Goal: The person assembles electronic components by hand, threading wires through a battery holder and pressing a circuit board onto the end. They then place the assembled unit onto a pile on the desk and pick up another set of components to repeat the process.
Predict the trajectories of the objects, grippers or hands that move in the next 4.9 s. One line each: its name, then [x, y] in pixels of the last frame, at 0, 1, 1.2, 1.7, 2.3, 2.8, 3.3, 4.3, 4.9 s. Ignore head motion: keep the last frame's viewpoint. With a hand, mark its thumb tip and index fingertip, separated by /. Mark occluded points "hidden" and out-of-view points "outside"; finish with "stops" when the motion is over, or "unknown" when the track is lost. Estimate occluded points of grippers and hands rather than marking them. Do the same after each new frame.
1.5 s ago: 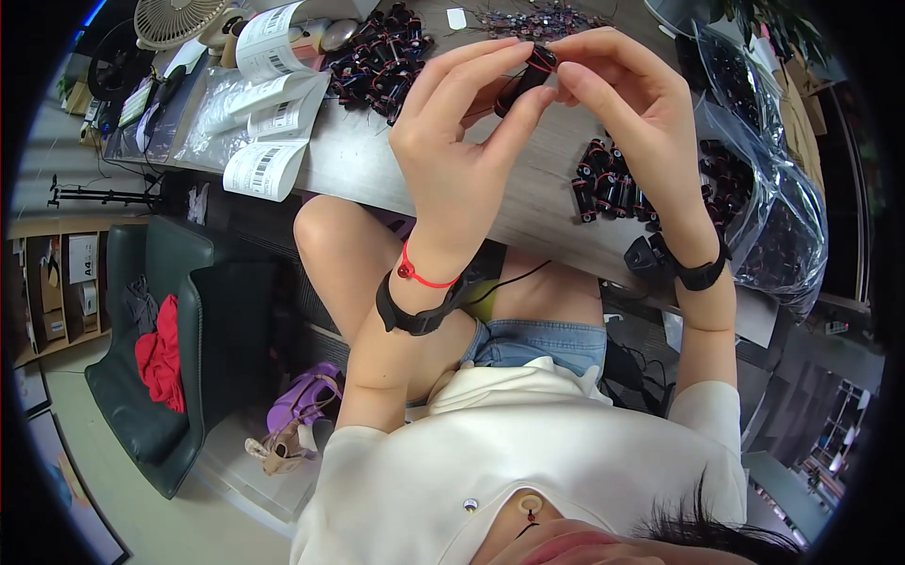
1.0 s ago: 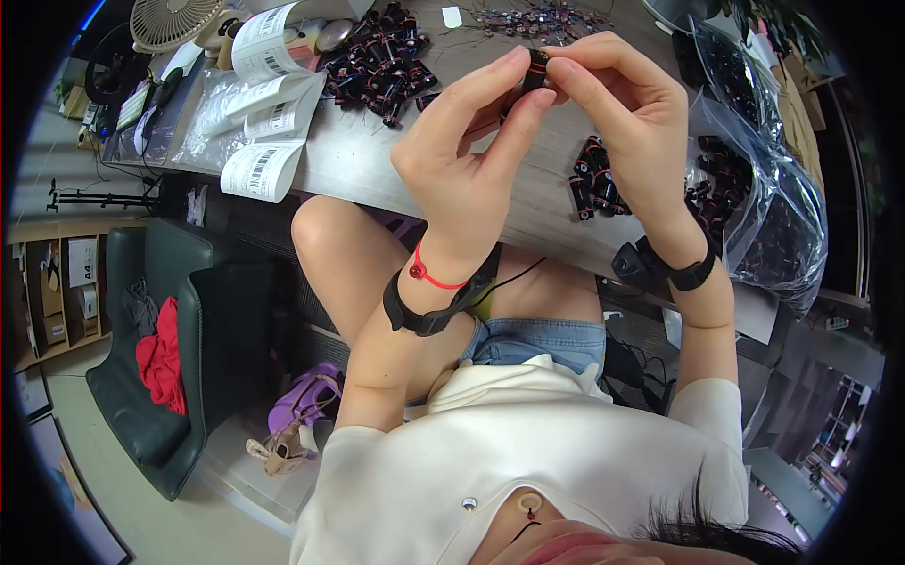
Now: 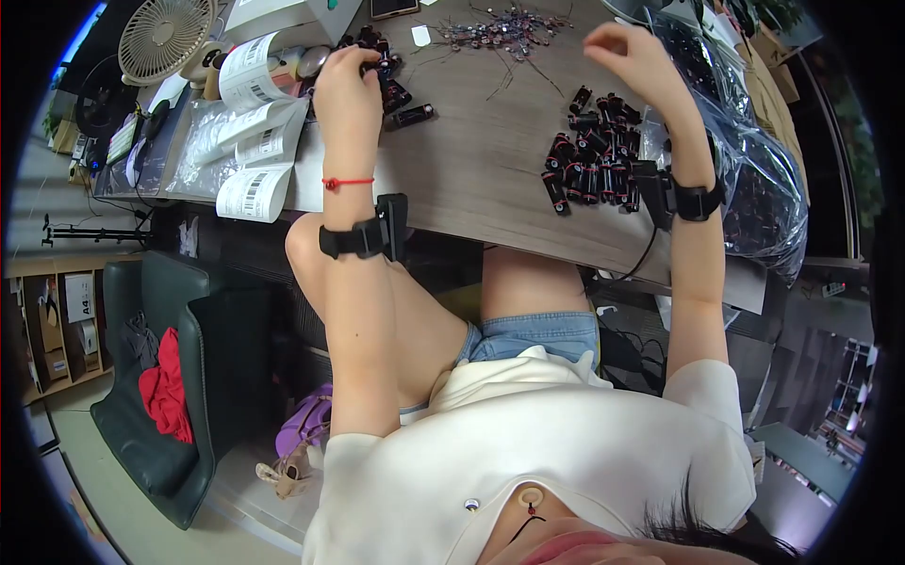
black cylindrical battery holder with red rings: [580, 100] [432, 66] [386, 61] [393, 62] [429, 76] [426, 83] [421, 83] [424, 58] [456, 74]
small circuit board with thin wires: hidden hidden hidden [506, 5] [465, 38] [466, 58] [465, 56] [496, 73] [485, 61]
left hand: [376, 67]/[378, 52] [423, 55]/[429, 39] [372, 50]/[382, 34] [377, 53]/[386, 40] [446, 64]/[458, 47] [453, 65]/[463, 57] [448, 67]/[452, 54] [426, 61]/[436, 36] [467, 80]/[459, 50]
right hand: [584, 43]/[583, 36] [437, 50]/[444, 51] [445, 49]/[445, 43] outside [481, 47]/[470, 32] [489, 71]/[459, 63] [480, 65]/[471, 58] [506, 71]/[492, 65] [499, 67]/[491, 59]

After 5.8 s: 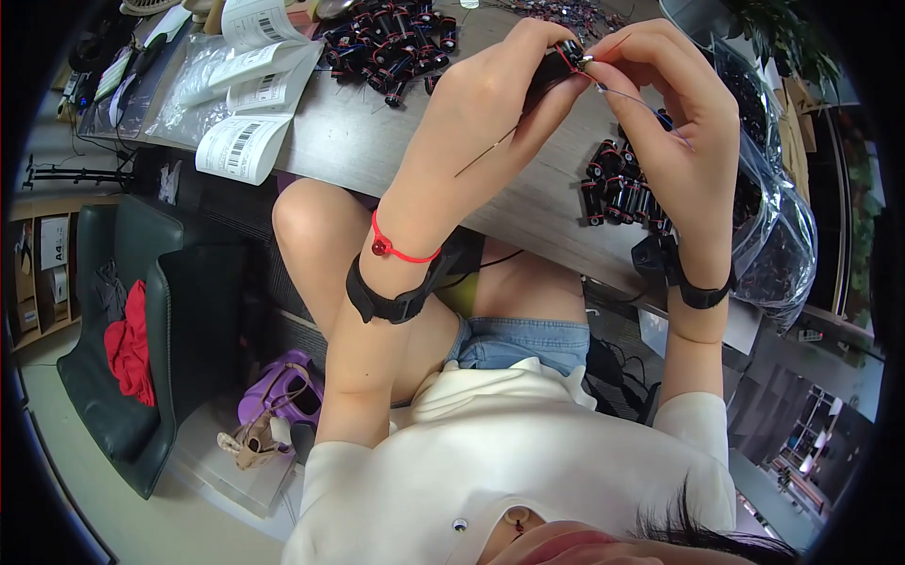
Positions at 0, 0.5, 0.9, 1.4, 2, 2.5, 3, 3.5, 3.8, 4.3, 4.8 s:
small circuit board with thin wires: [585, 61] [583, 52] [583, 61] [580, 48] [573, 57] [566, 57] [558, 57] [576, 72] [563, 72] [568, 48] [558, 64]
left hand: [574, 84]/[568, 44] [572, 85]/[564, 44] [567, 85]/[560, 55] [560, 77]/[553, 37] [559, 79]/[561, 48] [563, 71]/[552, 28] [563, 72]/[547, 59] [579, 85]/[563, 96] [563, 87]/[548, 94] [545, 83]/[555, 74] [566, 73]/[572, 64]
right hand: [604, 79]/[597, 56] [602, 79]/[594, 52] [599, 74]/[590, 54] [583, 68]/[582, 53] [576, 62]/[586, 53] [576, 61]/[573, 52] [574, 54]/[573, 49] [590, 77]/[582, 70] [586, 85]/[581, 74] [617, 87]/[610, 71] [568, 73]/[564, 54]

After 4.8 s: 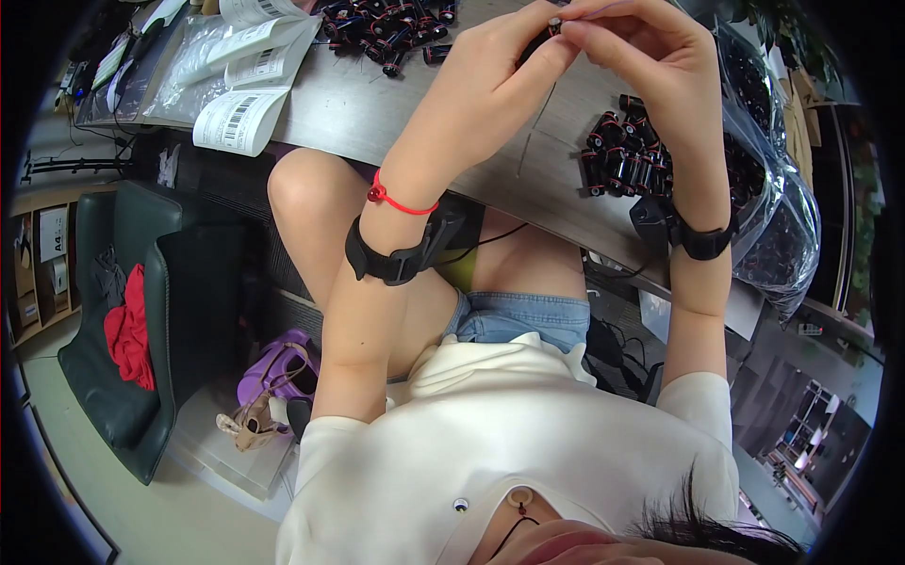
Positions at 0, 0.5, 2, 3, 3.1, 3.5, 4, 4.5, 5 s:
black cylindrical battery holder with red rings: [539, 41] [545, 17] [544, 15] [550, 3] [552, 3] [541, 8] [538, 8] outside [588, 25]
small circuit board with thin wires: [554, 24] [568, 5] [591, 18] [571, 27] [565, 31] [558, 31] [568, 31] [575, 40] [582, 47]
left hand: [564, 34]/[570, 27] [521, 9]/[529, 6] [555, 21]/[526, 5] [555, 13]/[552, 6] [558, 17]/[551, 10] [529, 9]/outside [537, 0]/outside [511, 0]/outside [548, 25]/[564, 15]
right hand: [565, 31]/[560, 12] [572, 8]/outside [606, 37]/[605, 7] [577, 27]/outside [571, 29]/outside [569, 27]/outside [585, 6]/outside [593, 54]/[564, 40] outside

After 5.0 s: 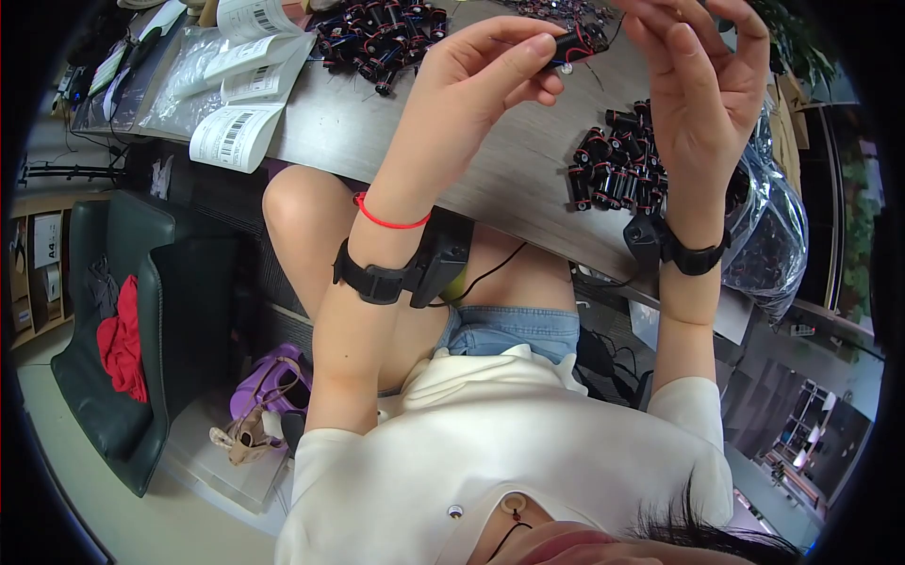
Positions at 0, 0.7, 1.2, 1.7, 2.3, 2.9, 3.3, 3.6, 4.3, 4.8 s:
black cylindrical battery holder with red rings: [573, 45] [541, 16] [553, 25] [567, 47] [546, 44] [541, 28] [532, 35] [536, 33] [533, 44] [524, 44]
small circuit board with thin wires: [567, 68] [592, 23] [590, 32] hidden hidden [572, 35] [558, 39] hidden hidden hidden
left hand: [534, 47]/[551, 36] [543, 11]/outside [545, 35]/[549, 27] [553, 64]/[543, 64] [543, 53]/[540, 33] [512, 42]/[525, 27] [515, 36]/[521, 23] [509, 27]/[514, 14] [519, 36]/[532, 5] [539, 59]/[538, 25]
right hand: [685, 16]/outside [616, 36]/[611, 16] [610, 44]/[610, 29] [593, 62]/[585, 29] [579, 59]/[576, 31] [576, 45]/[578, 36] [557, 43]/[553, 19] [536, 43]/[532, 20] [555, 44]/[551, 19] [568, 56]/[585, 56]

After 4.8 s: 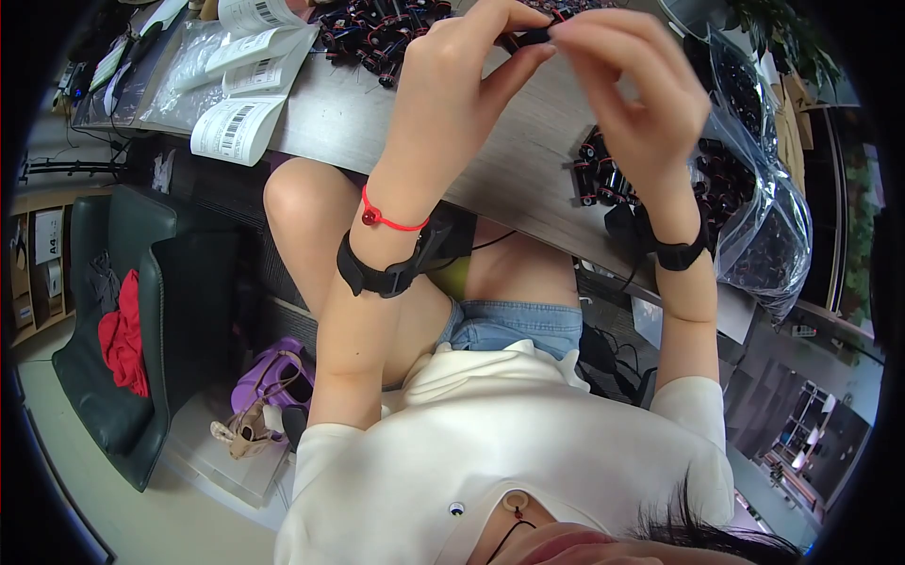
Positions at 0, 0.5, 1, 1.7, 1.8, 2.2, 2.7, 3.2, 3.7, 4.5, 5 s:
black cylindrical battery holder with red rings: [532, 35] [531, 16] [531, 22] [526, 28] [523, 25] [511, 23] [479, 26] [502, 46] [511, 17] [507, 23] [528, 47]
small circuit board with thin wires: hidden [581, 37] [574, 42] [569, 68] [563, 68] [545, 64] [516, 59] [526, 52] [555, 30] [558, 37] [571, 61]
left hand: [547, 51]/[546, 16] [524, 30]/[525, 12] [522, 35]/[527, 25] [532, 45]/[521, 24] [530, 40]/[515, 16] [519, 23]/[506, 10] [470, 0]/outside [485, 4]/outside [519, 13]/outside [542, 62]/[521, 13] [558, 91]/[547, 40]
right hand: [577, 48]/[595, 48] [612, 49]/[591, 16] [598, 56]/[586, 25] [575, 40]/[556, 16] [568, 35]/[548, 12] [586, 54]/[572, 23] [510, 70]/[503, 26] [565, 74]/[569, 69] [599, 56]/[597, 50] [602, 58]/[609, 46] [582, 69]/[585, 61]

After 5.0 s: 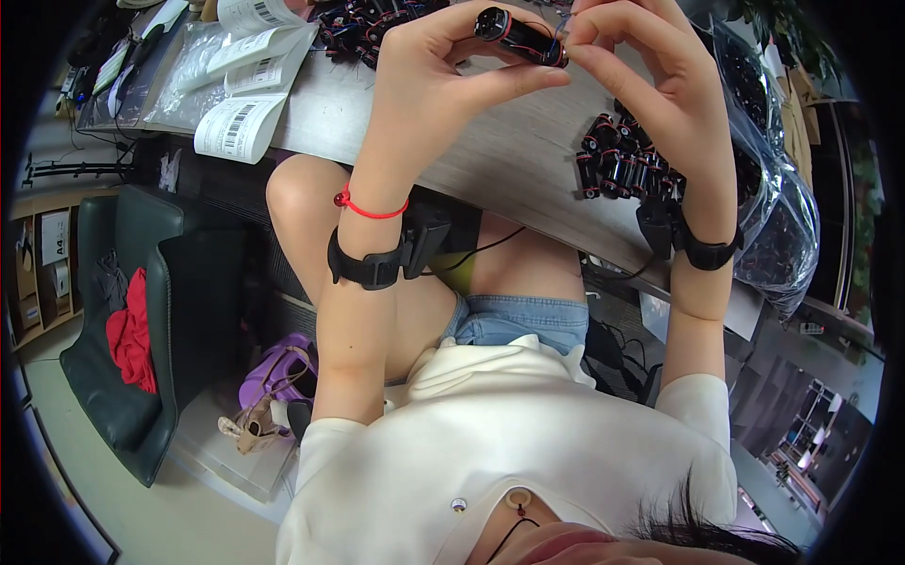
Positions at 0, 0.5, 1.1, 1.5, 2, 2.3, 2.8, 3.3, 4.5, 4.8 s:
black cylindrical battery holder with red rings: [520, 37] [520, 58] [512, 62] [504, 64] [498, 68] [499, 67] [504, 68] [503, 71] [513, 68] [514, 76]
left hand: [554, 81]/[541, 30] [541, 70]/[536, 20] [537, 64]/[529, 17] [559, 76]/[536, 18] [541, 74]/[521, 26] [559, 89]/[537, 27] [533, 64]/[520, 21] [545, 65]/[525, 16] [543, 69]/[528, 20] [532, 66]/[525, 26]
right hand: [575, 57]/[577, 48] [613, 85]/[616, 73] [595, 81]/[601, 60] [579, 47]/[539, 41] [571, 60]/[538, 51] [571, 68]/[543, 63] [569, 59]/[560, 31] [571, 71]/[570, 36] [580, 60]/[576, 41] [574, 65]/[573, 47]

